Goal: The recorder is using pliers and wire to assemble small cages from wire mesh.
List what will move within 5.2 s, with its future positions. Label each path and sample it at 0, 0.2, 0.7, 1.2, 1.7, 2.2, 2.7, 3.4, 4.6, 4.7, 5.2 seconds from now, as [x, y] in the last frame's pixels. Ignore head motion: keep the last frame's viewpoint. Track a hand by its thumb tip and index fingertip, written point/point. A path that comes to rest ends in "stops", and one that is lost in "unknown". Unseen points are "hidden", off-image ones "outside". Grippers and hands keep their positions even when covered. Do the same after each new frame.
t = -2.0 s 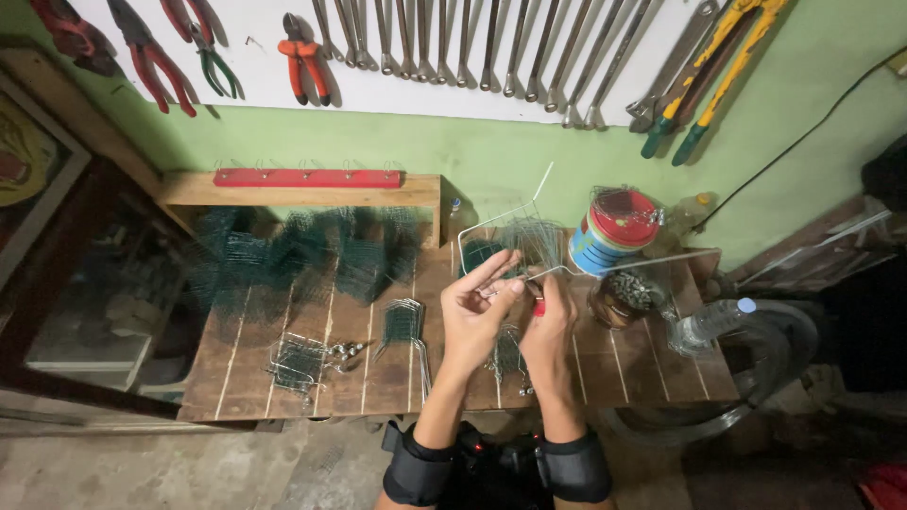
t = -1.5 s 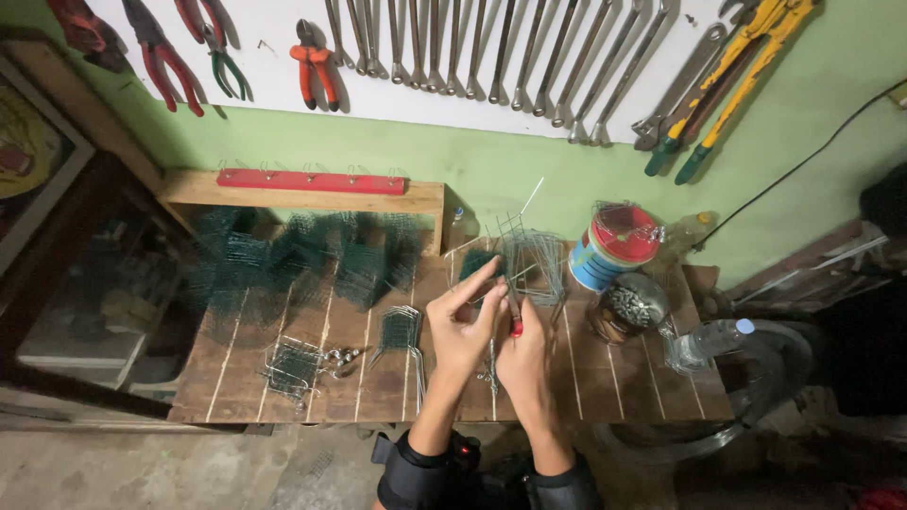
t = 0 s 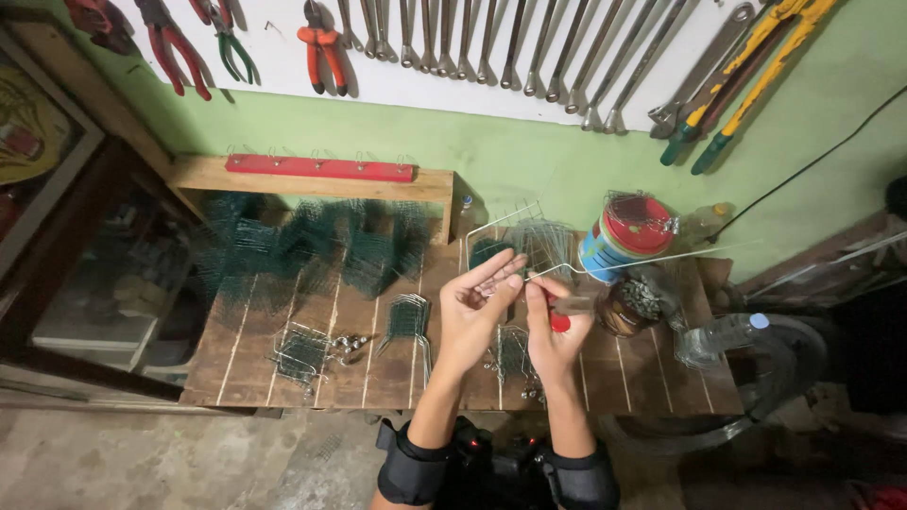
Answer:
red-handled pliers: [564, 312] [562, 313] [540, 299] [543, 302] [545, 303] [544, 306] [541, 307] [541, 309] [565, 309] [578, 306] [588, 310]
bent wire frame with green mesh panel: [510, 246] [512, 251] [515, 258] [514, 268] [515, 276] [515, 277] [516, 269] [508, 260] stops
left hand: [514, 283]/[510, 251] [511, 278]/[514, 254] [502, 282]/[511, 259] [500, 286]/[509, 267] [504, 291]/[514, 273] [508, 292]/[517, 273] [513, 292]/[517, 265] [516, 294]/[512, 262] [506, 290]/[501, 255] [509, 292]/[503, 257] [515, 302]/[503, 254]
right hand: [532, 288]/[533, 278] [534, 288]/[535, 279] [522, 296]/[535, 281] [516, 299]/[536, 279] [521, 303]/[537, 286] [519, 300]/[531, 287] [524, 295]/[533, 286] [528, 296]/[527, 279] [543, 293]/[541, 280] [559, 291]/[556, 271] [564, 297]/[555, 298]

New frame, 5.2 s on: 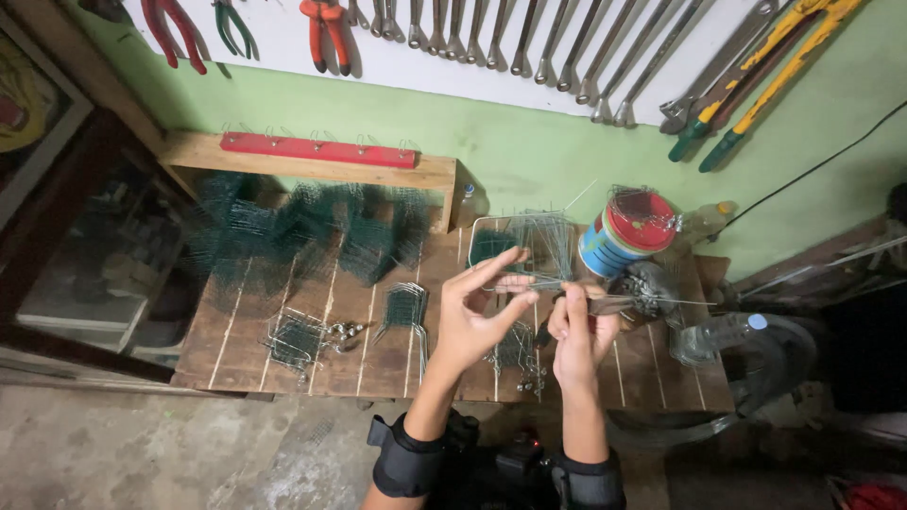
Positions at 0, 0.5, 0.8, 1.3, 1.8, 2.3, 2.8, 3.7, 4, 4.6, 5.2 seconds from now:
red-handled pliers: [601, 306] [605, 311] [612, 311] [611, 307] [569, 310] [596, 300] [590, 299] [590, 295] [592, 297] [591, 304] [595, 307]
bent wire frame with green mesh panel: [519, 255] [527, 255] [537, 253] [527, 281] [528, 268] [542, 271] [538, 269] [525, 257] [522, 258] [520, 260] [534, 258]
left hand: [530, 297]/[520, 247] [526, 301]/[510, 239] [516, 290]/[502, 238] [505, 276]/[505, 252] [517, 284]/[484, 278] [518, 291]/[524, 273] [532, 294]/[535, 269] [534, 292]/[528, 261] [534, 291]/[522, 252] [531, 295]/[509, 246] [527, 305]/[527, 260]
right hand: [577, 292]/[567, 293] [584, 295]/[576, 295] [595, 292]/[584, 295] [601, 289]/[591, 296] [544, 297]/[537, 290] [579, 286]/[562, 292] [568, 286]/[559, 301] [573, 278]/[559, 296] [564, 283]/[555, 277] [564, 289]/[566, 269] [566, 288]/[573, 306]

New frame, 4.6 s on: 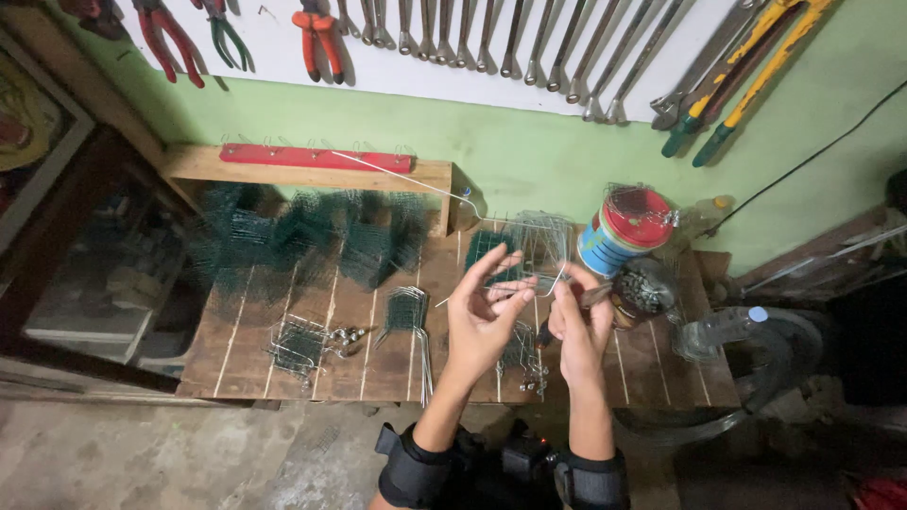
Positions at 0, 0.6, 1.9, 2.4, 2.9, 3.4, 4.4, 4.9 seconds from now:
red-handled pliers: [588, 300] [591, 303] [582, 307] [599, 305] [546, 307] [518, 319] stops
bent wire frame with green mesh panel: [516, 259] [529, 257] [534, 253] [550, 260] [517, 252] [521, 249] [527, 250] [528, 253]
left hand: [528, 294]/[504, 246] [524, 303]/[521, 259] [522, 290]/[515, 261] [493, 285]/[490, 253] [505, 284]/[499, 245] [511, 284]/[503, 248] [510, 284]/[507, 256] [511, 282]/[514, 257]
right hand: [561, 287]/[562, 267] [562, 285]/[570, 303] [557, 288]/[553, 302] [576, 288]/[572, 304] [538, 306]/[523, 304] [533, 297]/[518, 317] stops

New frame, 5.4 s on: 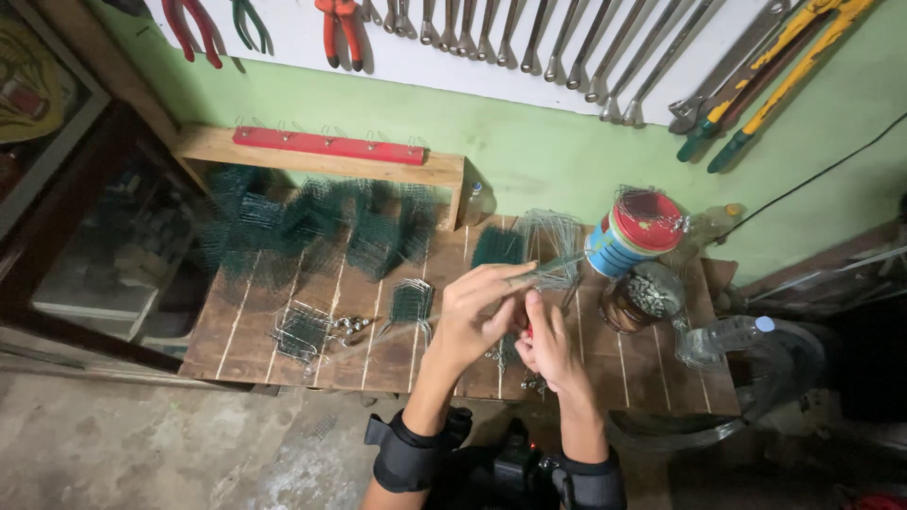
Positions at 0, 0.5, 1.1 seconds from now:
red-handled pliers: [524, 320] [548, 308] [551, 312]
right hand: [537, 295]/[526, 321] [535, 310]/[538, 286] [537, 305]/[532, 291]

